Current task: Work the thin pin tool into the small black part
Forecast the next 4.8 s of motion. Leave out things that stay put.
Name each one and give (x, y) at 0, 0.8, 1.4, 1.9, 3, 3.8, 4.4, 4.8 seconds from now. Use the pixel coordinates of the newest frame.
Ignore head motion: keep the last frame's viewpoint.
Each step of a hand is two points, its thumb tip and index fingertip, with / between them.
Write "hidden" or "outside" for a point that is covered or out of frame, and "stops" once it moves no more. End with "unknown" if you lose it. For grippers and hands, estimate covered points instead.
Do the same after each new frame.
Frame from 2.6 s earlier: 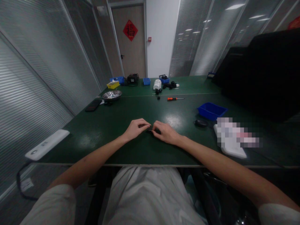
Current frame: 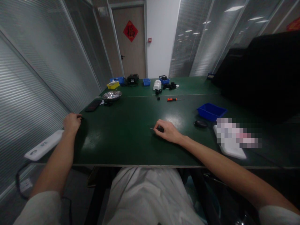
small black part: (80, 117) (80, 117) (81, 118) hidden (148, 129) stops

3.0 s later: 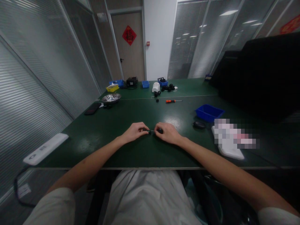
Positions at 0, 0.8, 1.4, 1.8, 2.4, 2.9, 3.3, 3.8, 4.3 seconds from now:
left hand: (149, 133)/(150, 132) (148, 132)/(150, 131) (148, 132)/(149, 130) (148, 133)/(149, 132) (149, 134)/(151, 133) (150, 133)/(151, 132) (149, 132)/(150, 130) (146, 128)/(148, 127) (150, 134)/(151, 133)

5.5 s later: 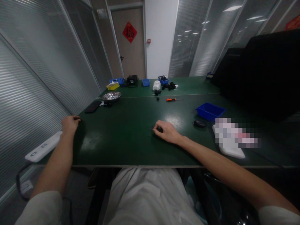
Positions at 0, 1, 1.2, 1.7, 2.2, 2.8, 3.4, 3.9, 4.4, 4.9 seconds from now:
small black part: (79, 120) (78, 120) (79, 120) (138, 125) (147, 130) (147, 131) (147, 130) (147, 130) (147, 131) (147, 132)
left hand: (80, 121)/(79, 118) (78, 121)/(77, 120) (79, 120)/(77, 121) (135, 125)/(137, 125) (148, 133)/(150, 129) (148, 132)/(150, 130) (147, 131)/(150, 130) (147, 130)/(150, 129) (149, 132)/(151, 131) (146, 128)/(148, 127)

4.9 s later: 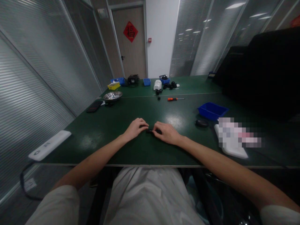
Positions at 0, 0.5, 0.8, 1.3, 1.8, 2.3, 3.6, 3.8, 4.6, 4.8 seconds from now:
small black part: (149, 132) (149, 131) (147, 129) (98, 117) (84, 119) (81, 119) (81, 120) (83, 119) (148, 130) (148, 130)
left hand: (148, 128)/(149, 127) (150, 133)/(152, 130) (147, 130)/(150, 129) (103, 118)/(102, 116) (86, 119)/(86, 118) (83, 121)/(83, 118) (83, 120)/(81, 120) (83, 120)/(82, 119) (149, 133)/(149, 129) (150, 133)/(151, 129)

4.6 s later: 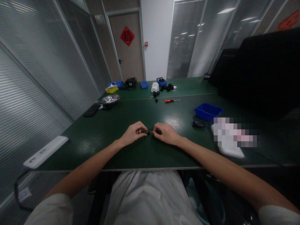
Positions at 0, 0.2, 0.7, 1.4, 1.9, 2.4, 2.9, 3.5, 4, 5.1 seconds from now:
left hand: (147, 135)/(147, 131) (148, 136)/(149, 132) (147, 134)/(149, 132) (147, 134)/(149, 133) (148, 133)/(149, 132) (148, 134)/(150, 134) (148, 134)/(150, 134) (149, 135)/(151, 133) (148, 132)/(150, 133) (141, 132)/(144, 130)

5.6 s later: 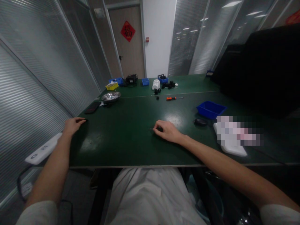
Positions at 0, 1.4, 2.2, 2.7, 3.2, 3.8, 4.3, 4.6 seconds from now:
small black part: (84, 120) (84, 119) (145, 131) stops
left hand: (85, 120)/(85, 119) (85, 121)/(84, 120) (145, 131)/(145, 131) (148, 132)/(150, 129) (148, 133)/(150, 131) stops

